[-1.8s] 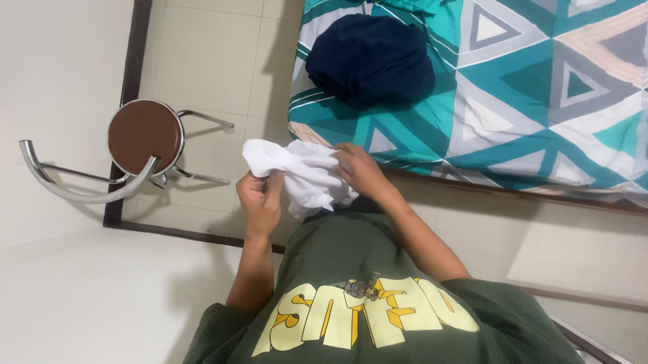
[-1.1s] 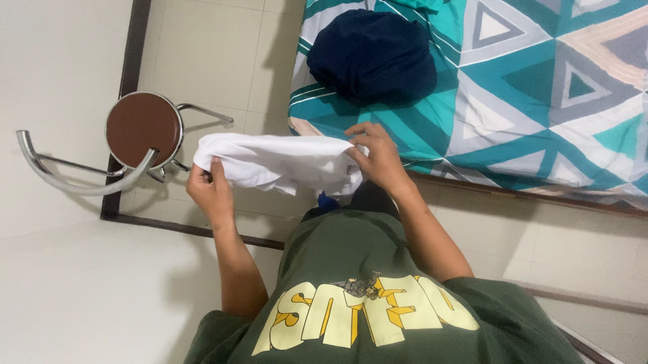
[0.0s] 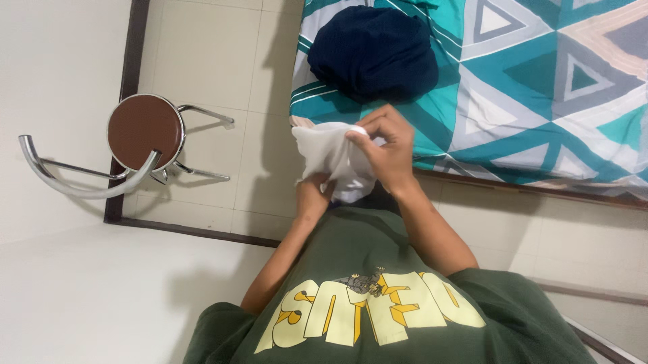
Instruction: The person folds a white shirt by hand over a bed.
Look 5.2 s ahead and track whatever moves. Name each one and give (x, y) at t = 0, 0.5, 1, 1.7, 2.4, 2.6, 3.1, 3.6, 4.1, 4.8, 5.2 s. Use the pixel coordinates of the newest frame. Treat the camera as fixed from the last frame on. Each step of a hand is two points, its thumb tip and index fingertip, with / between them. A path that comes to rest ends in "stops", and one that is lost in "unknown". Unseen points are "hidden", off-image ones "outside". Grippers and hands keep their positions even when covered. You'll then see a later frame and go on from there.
white shirt: (336, 160) (351, 152) (343, 159) (334, 156) (335, 161) (333, 159) (331, 164) (338, 168) (376, 171) (419, 179) (429, 171)
left hand: (333, 181)/(327, 175) (300, 176)/(298, 176) (293, 175)/(290, 177) (334, 186)/(330, 184) (327, 192)/(328, 191) (325, 189)/(326, 191) (322, 185)/(318, 182) (311, 177)/(301, 175) (366, 188)/(348, 186) (396, 193)/(398, 178) (380, 180)/(381, 159)
right hand: (349, 134)/(358, 136) (404, 101)/(411, 108) (415, 106)/(422, 94) (348, 200)/(351, 194) (357, 163)/(364, 165) (341, 181)/(341, 181) (340, 186)/(337, 183) (371, 173)/(373, 174) (411, 168)/(410, 172) (461, 157)/(461, 165) (488, 146)/(483, 154)

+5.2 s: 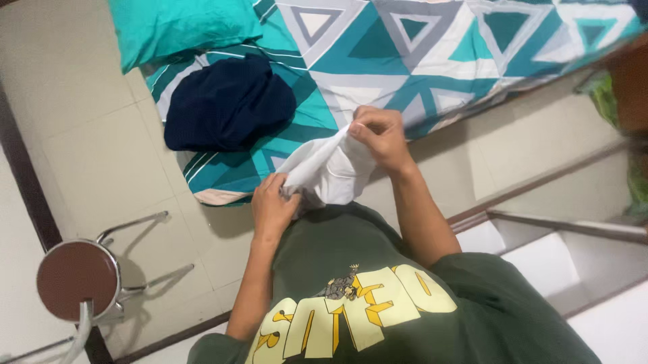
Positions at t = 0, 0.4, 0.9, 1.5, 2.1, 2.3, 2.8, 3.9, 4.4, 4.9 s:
white shirt: (326, 170) (323, 172) (306, 171) (275, 189) (255, 197) (257, 201) (243, 196) (297, 154) (298, 147) (286, 156)
left hand: (297, 195)/(288, 177) (288, 200)/(276, 188) (239, 192)/(238, 180) (241, 201)/(250, 181) (185, 205)/(186, 191) (200, 207)/(204, 192) (163, 215)/(163, 204) (277, 177)/(278, 187) (294, 185)/(286, 175) (225, 195)/(223, 188)
right hand: (350, 129)/(353, 136) (353, 130)/(357, 139) (376, 117)/(379, 125) (301, 182)/(287, 163) (310, 173)/(293, 174) (300, 217)/(277, 200) (309, 153)/(302, 149) (303, 113)/(318, 124) (318, 97)/(330, 110) (362, 82)/(358, 89)

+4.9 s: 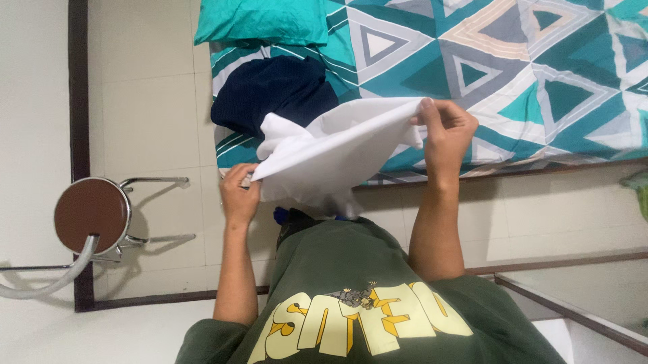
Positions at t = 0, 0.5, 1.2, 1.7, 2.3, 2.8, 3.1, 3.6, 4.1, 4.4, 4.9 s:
white shirt: (329, 154) (321, 161) (315, 169) (309, 174) (291, 164) (295, 165) (302, 165) (321, 159) (329, 167) (322, 167) (321, 180)
left hand: (259, 176)/(259, 169) (275, 188)/(270, 183) (284, 177)/(276, 183) (279, 175)/(272, 182) (222, 166)/(226, 166) (220, 168)/(212, 167) (256, 179)/(233, 154) (347, 181)/(328, 158) (314, 170)/(307, 169) (312, 172)/(304, 173) (315, 181)/(304, 183)
right hand: (424, 100)/(418, 106) (365, 139)/(378, 107) (316, 197)/(320, 187) (319, 183)/(322, 177) (344, 163)/(348, 159) (363, 146)/(369, 143) (354, 153)/(363, 151) (344, 158)/(355, 157) (356, 162)/(357, 157) (339, 173)/(337, 160) (331, 170)/(334, 144)

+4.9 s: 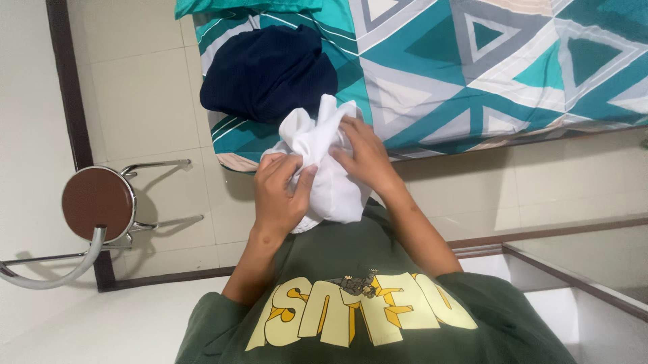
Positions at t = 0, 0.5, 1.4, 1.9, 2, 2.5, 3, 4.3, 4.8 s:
white shirt: (322, 164) (310, 165) (318, 158) (320, 164) (319, 164) (319, 163) (320, 158) (312, 180) (319, 176)
left hand: (314, 167)/(304, 168) (271, 159)/(265, 158) (309, 169)/(301, 156) (305, 175)/(309, 166) (303, 175)/(306, 166) (300, 171)/(301, 164) (270, 161)/(267, 155) (316, 185)/(313, 172) (288, 176)/(289, 160)
right hand: (333, 153)/(336, 125) (357, 135)/(356, 128) (336, 153)/(344, 153) (337, 164)/(334, 168) (339, 162)/(334, 158) (338, 163)/(339, 159) (371, 140)/(378, 140) (326, 170)/(317, 152) (354, 139)/(356, 133)

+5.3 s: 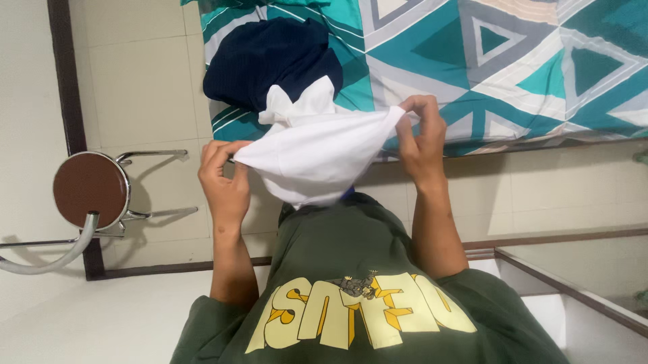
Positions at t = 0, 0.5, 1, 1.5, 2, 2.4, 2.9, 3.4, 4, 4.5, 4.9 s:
white shirt: (316, 147) (303, 163) (291, 166) (290, 174) (292, 167) (314, 155) (311, 163) (307, 161) (328, 153) (339, 143) (336, 153)
left hand: (249, 153)/(251, 146) (225, 157)/(229, 147) (255, 162)/(248, 157) (255, 163)/(255, 158) (226, 162)/(236, 157) (239, 160)/(247, 154) (278, 167)/(283, 158) (283, 174)/(285, 164) (297, 169)/(298, 159) (301, 181)/(304, 167) (261, 162)/(264, 151)
right hand: (402, 115)/(405, 108) (385, 159)/(376, 148) (318, 166)/(309, 141) (321, 163)/(307, 152) (350, 137)/(339, 127) (391, 113)/(383, 103) (334, 147)/(331, 141) (322, 156)/(319, 150) (346, 131)/(345, 125) (371, 123)/(373, 117) (410, 139)/(407, 135)

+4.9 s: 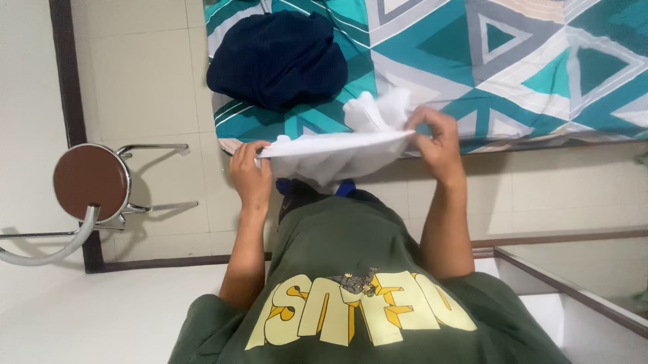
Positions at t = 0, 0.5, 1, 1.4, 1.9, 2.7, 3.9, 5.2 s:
white shirt: (339, 150) (322, 171) (313, 188) (321, 179) (347, 161) (347, 153) (322, 165) (363, 149)
left hand: (263, 157)/(266, 147) (276, 163)/(282, 153) (292, 174)/(281, 164) (280, 164)/(271, 153) (323, 201)/(329, 173) (313, 153)/(315, 144) (270, 164)/(271, 158) (330, 184)/(328, 169)
right hand: (413, 136)/(411, 132) (356, 141)/(355, 135) (315, 183)/(309, 176) (358, 154)/(350, 154) (372, 138)/(369, 134) (354, 168)/(348, 164) (357, 141)/(362, 138) (408, 131)/(410, 121)

